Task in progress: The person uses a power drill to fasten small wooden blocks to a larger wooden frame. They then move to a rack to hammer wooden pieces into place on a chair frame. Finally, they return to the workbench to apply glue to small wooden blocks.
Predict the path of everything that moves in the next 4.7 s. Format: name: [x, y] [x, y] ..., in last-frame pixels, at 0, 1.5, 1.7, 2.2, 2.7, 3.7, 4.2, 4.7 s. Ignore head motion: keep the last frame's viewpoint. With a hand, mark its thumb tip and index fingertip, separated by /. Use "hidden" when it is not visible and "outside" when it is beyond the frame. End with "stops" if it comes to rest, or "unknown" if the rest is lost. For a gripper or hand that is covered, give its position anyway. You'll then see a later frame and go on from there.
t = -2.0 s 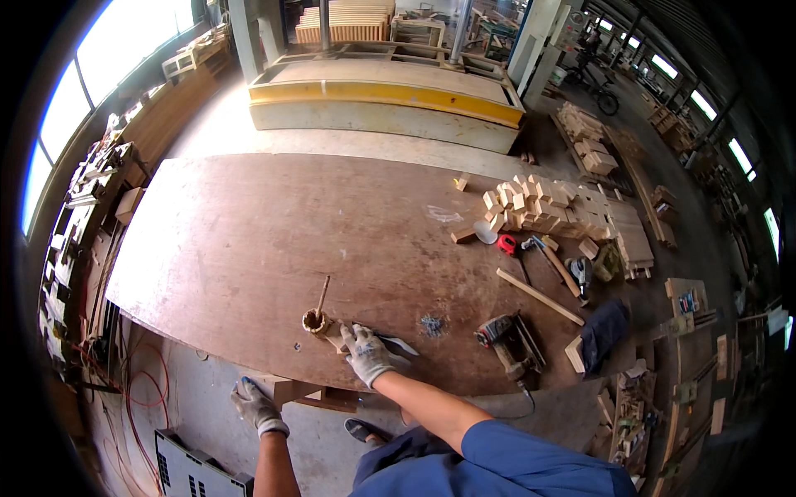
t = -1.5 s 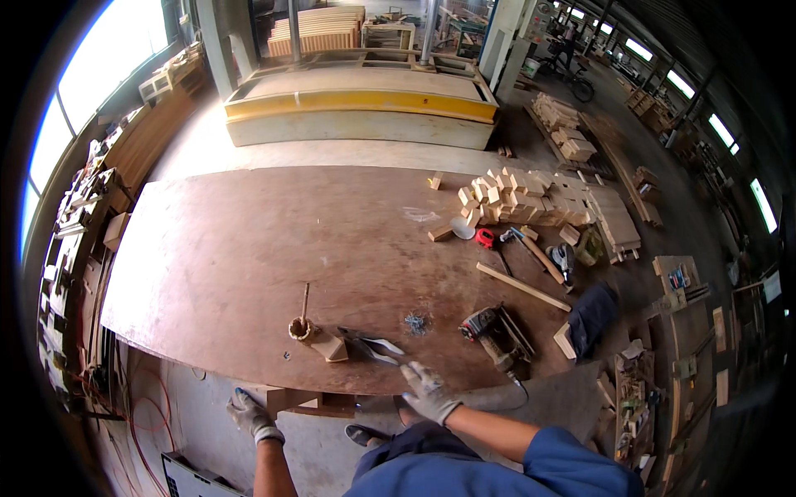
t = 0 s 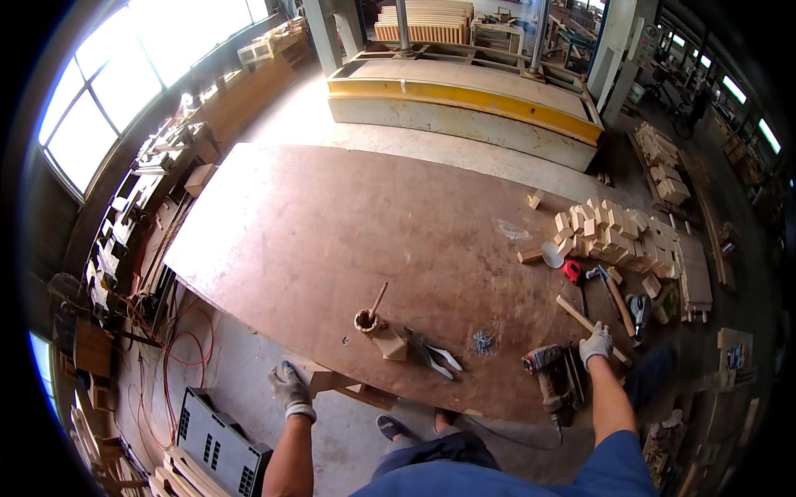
long wooden strip: [593, 329] [428, 392] [453, 372] [362, 391] [353, 429] [334, 379] [354, 387] [391, 405]
left hand: [284, 364]/[278, 366] [288, 357]/[284, 359] [291, 361]/[286, 362] [291, 365]/[289, 364] [299, 357]/[302, 358] [296, 363]/[299, 363] stops
right hand: [584, 341]/[600, 323] [431, 391]/[437, 391] [463, 364]/[451, 371] [385, 410]/[391, 402] [363, 409]/[363, 403] [333, 367]/[330, 351] [358, 380]/[353, 360] [393, 392]/[392, 379]

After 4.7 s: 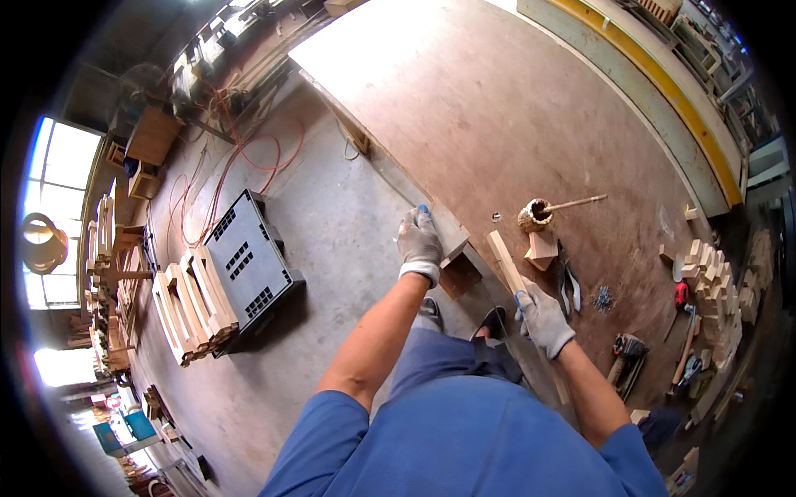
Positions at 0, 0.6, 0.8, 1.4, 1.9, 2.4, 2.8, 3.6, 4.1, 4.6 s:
long wooden strip: [529, 311] [457, 317] [434, 309] [411, 288] [388, 312] [453, 386] [550, 356] [637, 308] stops
left hand: [422, 208]/[422, 213] [465, 206]/[466, 201] [467, 206]/[468, 206] [469, 207]/[469, 209] [472, 210]/[470, 211] [472, 208]/[472, 210] [459, 201]/[462, 198] [429, 190]/[426, 192] [384, 221]/[393, 219] [525, 296]/[538, 250]
right hand: [520, 295]/[519, 280] [486, 300]/[495, 288] [472, 290]/[490, 283] [458, 270]/[477, 268] [427, 302]/[448, 297] [456, 386]/[459, 391] [542, 353]/[544, 357] [533, 257]/[561, 243] [534, 277]/[551, 255] [538, 291]/[544, 251]

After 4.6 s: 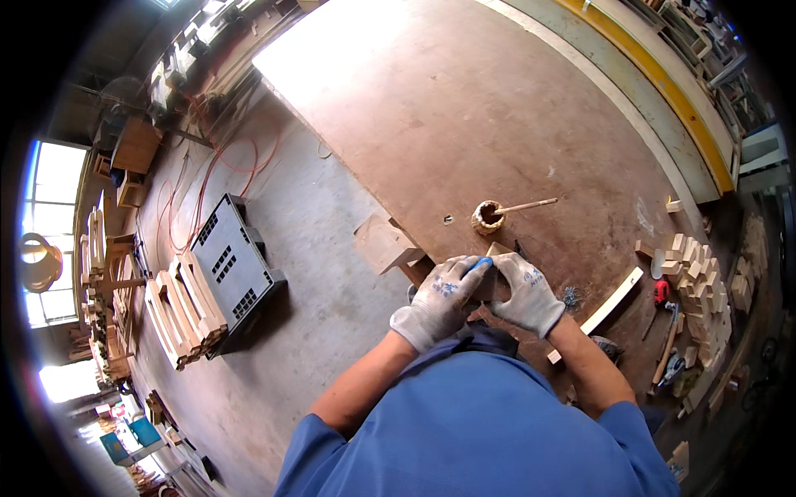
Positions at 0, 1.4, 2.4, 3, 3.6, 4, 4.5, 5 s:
small wooden block: [496, 258] [459, 247] [465, 242] [472, 240] [470, 240] [465, 239] [461, 233] [462, 232]
thin glue applicator stick: [526, 205] [543, 211] [546, 223] [535, 239] [544, 228] [550, 237] [537, 260] [542, 250]
left hand: [473, 303]/[484, 258] [436, 239]/[466, 241] [442, 234]/[468, 233] [449, 230]/[477, 233] [447, 231]/[475, 230] [441, 229]/[468, 227] [436, 226]/[465, 222] [436, 224]/[465, 221]
right hand: [488, 298]/[493, 257] [553, 200]/[546, 206] [570, 212]/[557, 218] [564, 226]/[549, 231] [569, 220]/[555, 221] [574, 231]/[561, 230] [553, 262]/[544, 259] [553, 256]/[544, 252]

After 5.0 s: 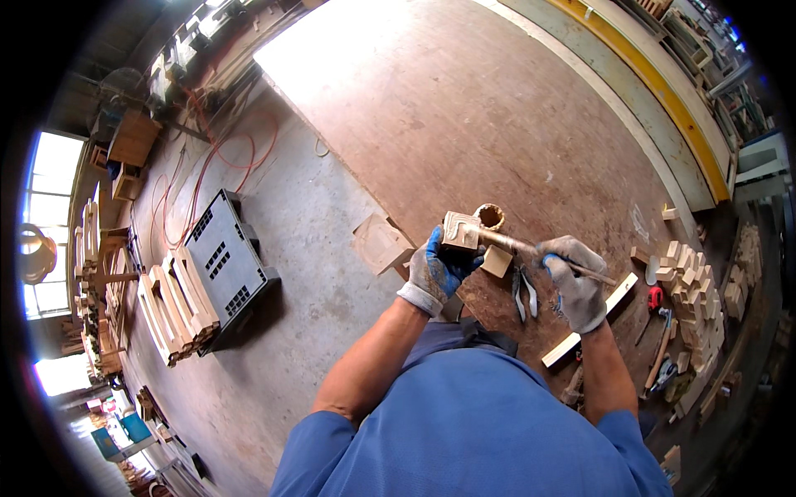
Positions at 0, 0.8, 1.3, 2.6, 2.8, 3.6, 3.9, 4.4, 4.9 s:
small wooden block: [461, 235] [462, 231] [463, 233] [457, 229] [457, 229] [336, 255] [358, 238] [372, 246] [377, 250]
thin glue applicator stick: [542, 255] [537, 266] [534, 256] [543, 253] [545, 250] [528, 212] stops
left hand: [435, 226]/[464, 224] [436, 224]/[464, 224] [439, 225]/[466, 226] [431, 223]/[459, 221] [430, 223]/[459, 220] [311, 255]/[336, 240] [352, 261]/[359, 221] [360, 257]/[383, 230] [360, 253]/[391, 234]
right hand: [552, 261]/[543, 257] [545, 269]/[539, 263] [548, 263]/[539, 256] [555, 258]/[544, 254] [565, 249]/[553, 246] [514, 240]/[525, 236] [496, 320]/[514, 309] [480, 333]/[516, 314] unknown

